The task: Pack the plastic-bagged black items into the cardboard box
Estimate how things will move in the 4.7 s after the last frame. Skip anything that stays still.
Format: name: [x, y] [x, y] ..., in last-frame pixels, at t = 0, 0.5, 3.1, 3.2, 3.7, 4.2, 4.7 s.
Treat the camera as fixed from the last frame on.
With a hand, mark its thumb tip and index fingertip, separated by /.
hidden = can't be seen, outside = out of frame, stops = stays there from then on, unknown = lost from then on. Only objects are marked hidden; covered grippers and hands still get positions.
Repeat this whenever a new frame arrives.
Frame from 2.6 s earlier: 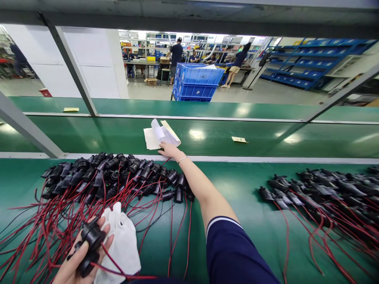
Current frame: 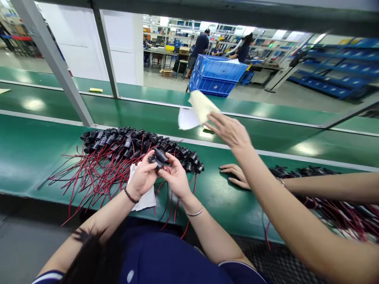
left hand: [157, 163]/[154, 150] [156, 158]/[156, 160] [155, 158]/[180, 158] [163, 168]/[182, 170] [159, 192]/[164, 188] [163, 206]/[168, 201] [161, 215]/[169, 210]
right hand: [158, 171]/[164, 154] [161, 169]/[165, 156] [189, 164]/[178, 168] [181, 159]/[175, 163] [162, 167]/[161, 169] [152, 172]/[151, 174] [162, 150]/[163, 140]

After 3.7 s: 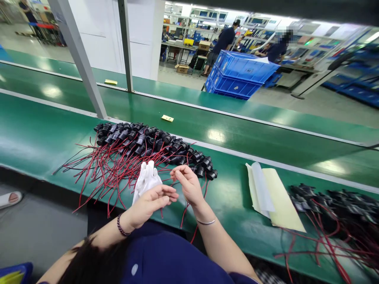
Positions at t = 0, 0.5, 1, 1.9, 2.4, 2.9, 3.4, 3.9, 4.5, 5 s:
black pump with red wires: hidden hidden [177, 145] [193, 145] [206, 146] [214, 147] [220, 148] [156, 168] [155, 169] [159, 168]
left hand: [171, 197]/[175, 192] [173, 212]/[178, 206] [171, 221]/[178, 216] unknown
right hand: [175, 170]/[173, 172] [163, 174]/[161, 175] [173, 150]/[175, 140] [187, 148]/[194, 142] [203, 146]/[209, 144] [209, 147]/[217, 144] [215, 149]/[224, 144] [166, 166]/[165, 154] [184, 148]/[189, 137] [187, 148]/[199, 141]

